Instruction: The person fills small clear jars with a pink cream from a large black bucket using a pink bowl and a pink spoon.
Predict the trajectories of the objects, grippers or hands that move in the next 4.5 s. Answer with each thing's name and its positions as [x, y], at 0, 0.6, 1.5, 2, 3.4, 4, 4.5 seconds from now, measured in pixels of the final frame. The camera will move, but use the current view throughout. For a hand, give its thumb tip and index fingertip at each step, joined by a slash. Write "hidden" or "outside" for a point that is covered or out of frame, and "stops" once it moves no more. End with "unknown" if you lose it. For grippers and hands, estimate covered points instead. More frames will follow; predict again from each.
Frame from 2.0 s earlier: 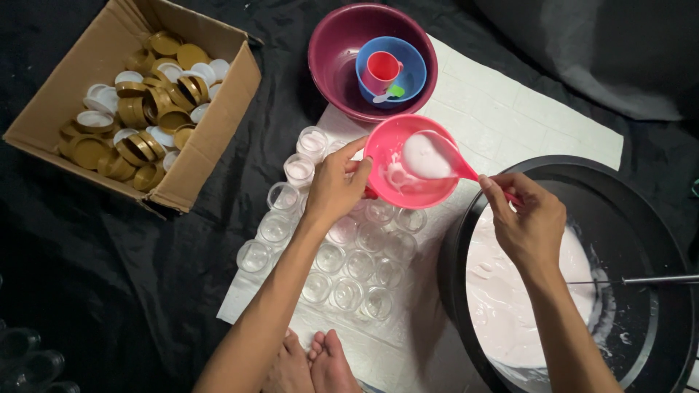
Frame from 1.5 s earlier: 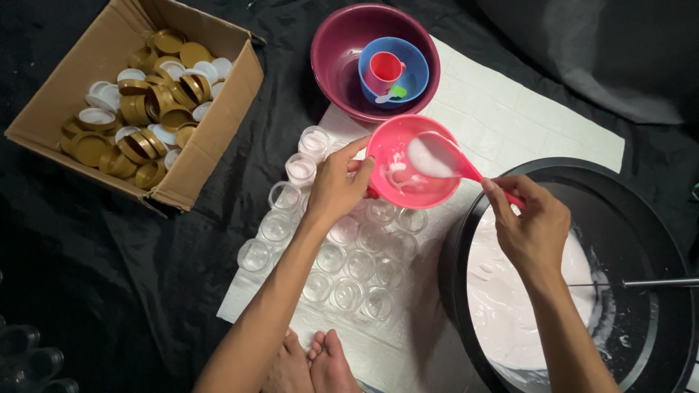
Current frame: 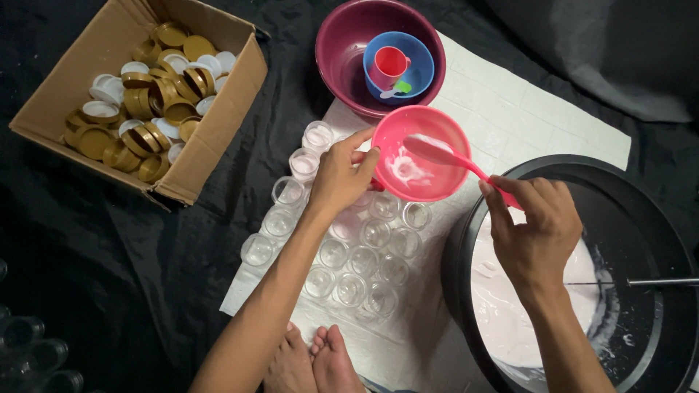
pink plastic spoon: [459, 162] [450, 166] [445, 165] [462, 162] [502, 280] [517, 279] [537, 277]
right hand: [481, 182]/[492, 183] [473, 182]/[477, 181] [469, 188]/[469, 187] [485, 182]/[488, 184] [520, 290]/[515, 294] [539, 294]/[537, 306] [562, 293]/[557, 299]

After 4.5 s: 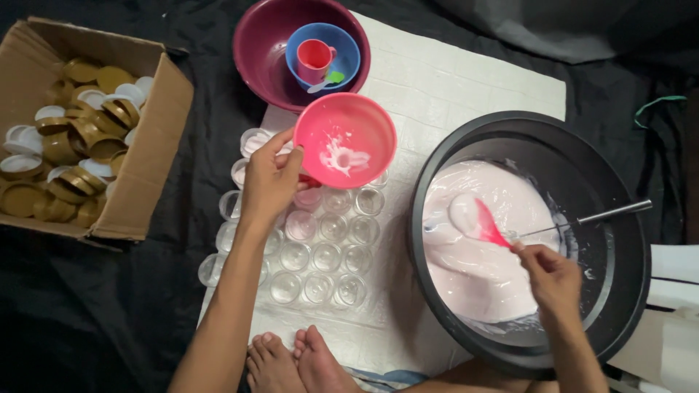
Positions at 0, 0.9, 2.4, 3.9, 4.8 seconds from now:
pink bowl-shaped funnel: [345, 141] [349, 147] [350, 143] [337, 139] [368, 187]
pink plastic spoon: [491, 234] [396, 145] [512, 228] [489, 237] [495, 205]
left hand: [300, 149]/[306, 128] [306, 153]/[307, 129] [304, 151]/[306, 125] [291, 155]/[295, 132] [324, 194]/[325, 169]
right hand: [515, 244]/[512, 250] [421, 149]/[426, 160] [532, 247]/[535, 250] [507, 250]/[508, 259] [504, 218]/[508, 218]

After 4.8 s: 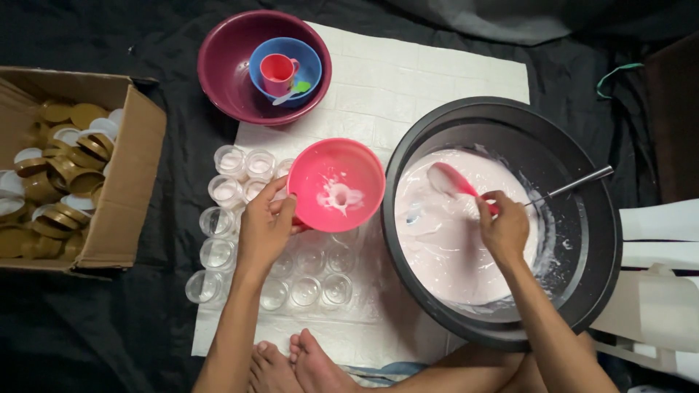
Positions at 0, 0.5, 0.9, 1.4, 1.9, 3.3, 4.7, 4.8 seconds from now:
pink plastic spoon: [467, 189] [435, 237] [461, 227] [470, 190] [381, 179] [388, 168] [355, 185] [351, 178]
right hand: [477, 200]/[482, 200] [450, 237]/[453, 246] [483, 231]/[484, 242] [500, 195]/[504, 213] [408, 183]/[413, 191] [417, 186]/[424, 180] [388, 190]/[382, 197] [387, 190]/[380, 197]

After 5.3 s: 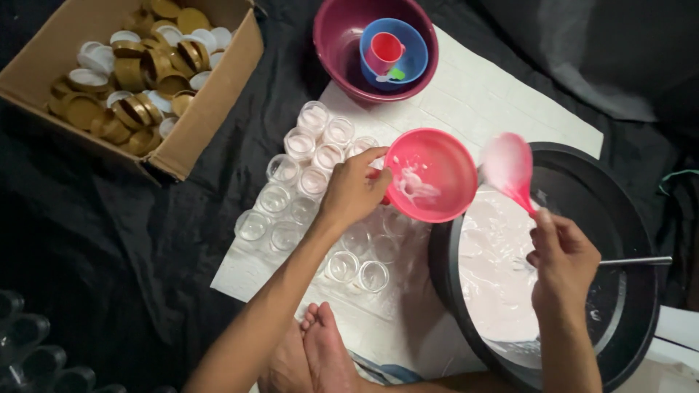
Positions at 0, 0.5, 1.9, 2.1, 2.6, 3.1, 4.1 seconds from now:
pink plastic spoon: [521, 193] [504, 253] [557, 224] [516, 194] [490, 186] stops
right hand: [540, 211]/[531, 217] [518, 265]/[521, 267] [589, 241]/[583, 252] [549, 212]/[547, 214] [517, 201]/[517, 205] [521, 201]/[520, 206] [521, 204]/[523, 204]

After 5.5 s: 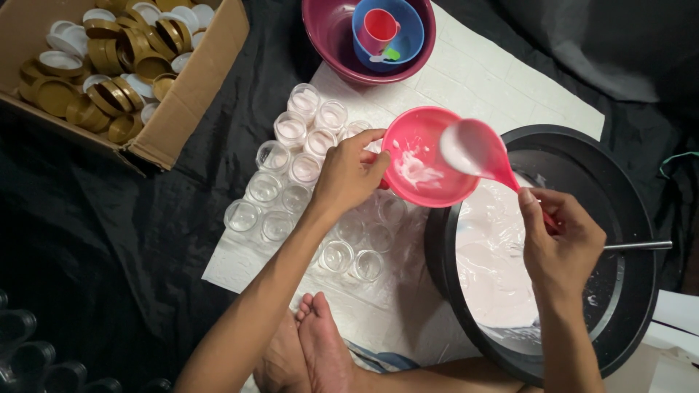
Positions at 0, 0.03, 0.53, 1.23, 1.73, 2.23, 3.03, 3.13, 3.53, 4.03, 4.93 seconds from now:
pink bowl-shaped funnel: [430, 157] [431, 157] [429, 142] [387, 137] [387, 145] [382, 146] [382, 149] [382, 148] [391, 143] [397, 150] [395, 153]
pink plastic spoon: [500, 169] [502, 170] [551, 188] [522, 236] [481, 246] [499, 238] [474, 259] [481, 257] [511, 251] [552, 240] [438, 163]
left hand: [388, 154]/[393, 135] [387, 154]/[393, 135] [376, 143]/[382, 124] [337, 141]/[342, 121] [346, 146]/[346, 125] [341, 148]/[342, 125] [341, 151]/[342, 128] [341, 150]/[342, 127] [344, 146]/[349, 126] [353, 148]/[353, 130] [351, 147]/[358, 131]
right hand: [526, 190]/[525, 191] [526, 190]/[523, 191] [572, 212]/[557, 224] [535, 251]/[538, 252] [498, 258]/[499, 257] [513, 255]/[516, 253] [494, 268]/[492, 274] [501, 265]/[499, 273] [536, 264]/[531, 276] [582, 259]/[575, 267] [464, 176]/[467, 182]

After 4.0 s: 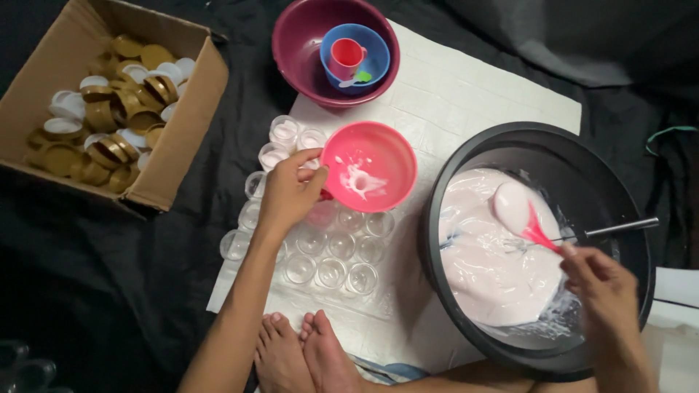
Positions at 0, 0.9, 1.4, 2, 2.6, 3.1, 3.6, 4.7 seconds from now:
pink plastic spoon: [534, 231] [408, 172] [410, 168] [411, 169] [404, 170] [402, 171] [398, 174] [391, 177]
right hand: [564, 246]/[560, 255] [433, 181]/[438, 187] [434, 182]/[438, 185] [432, 187]/[439, 186] [428, 189]/[433, 190] [427, 189]/[433, 193] [422, 191]/[427, 195] [424, 194]/[420, 193]

